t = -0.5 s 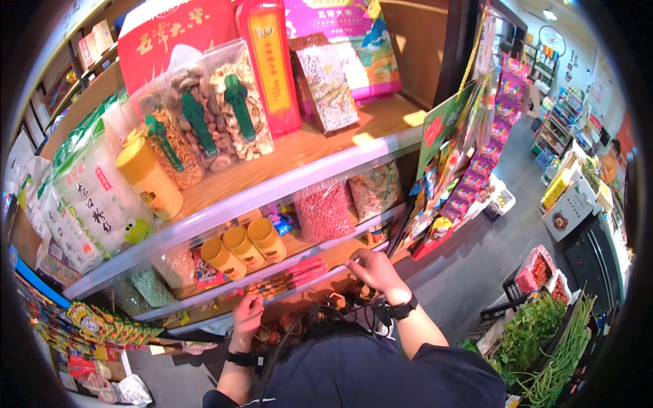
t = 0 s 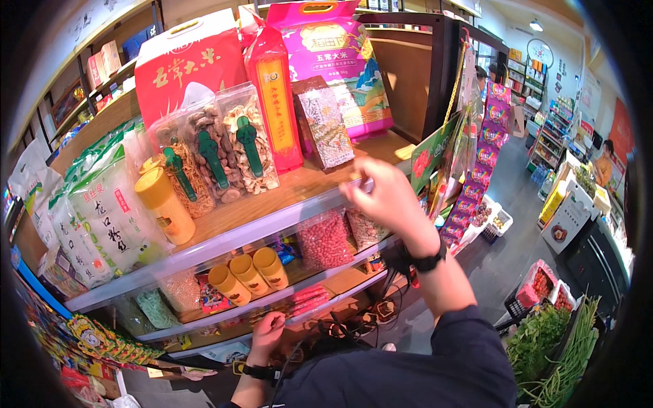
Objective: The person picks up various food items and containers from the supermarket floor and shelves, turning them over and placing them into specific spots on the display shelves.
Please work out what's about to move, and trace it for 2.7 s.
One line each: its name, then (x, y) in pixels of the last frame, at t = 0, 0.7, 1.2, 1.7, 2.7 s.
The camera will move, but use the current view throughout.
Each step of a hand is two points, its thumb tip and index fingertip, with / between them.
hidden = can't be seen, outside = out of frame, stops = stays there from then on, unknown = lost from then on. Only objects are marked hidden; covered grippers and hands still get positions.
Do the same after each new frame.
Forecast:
vacuum-packed brick of mixed grains: (324, 124) (321, 115) (313, 133) stops
yellow cylindrical canister: (230, 285) (230, 285) (230, 285) (230, 285) (211, 350)
left hand: (283, 320)/(283, 318) (274, 331)/(272, 328) (266, 334)/(264, 331) (233, 312)/(223, 303) (228, 353)/(217, 341)
right hand: (345, 193)/(357, 174) (311, 145)/(341, 105) (328, 158)/(338, 132) (274, 273)/(278, 234) (253, 313)/(247, 285)

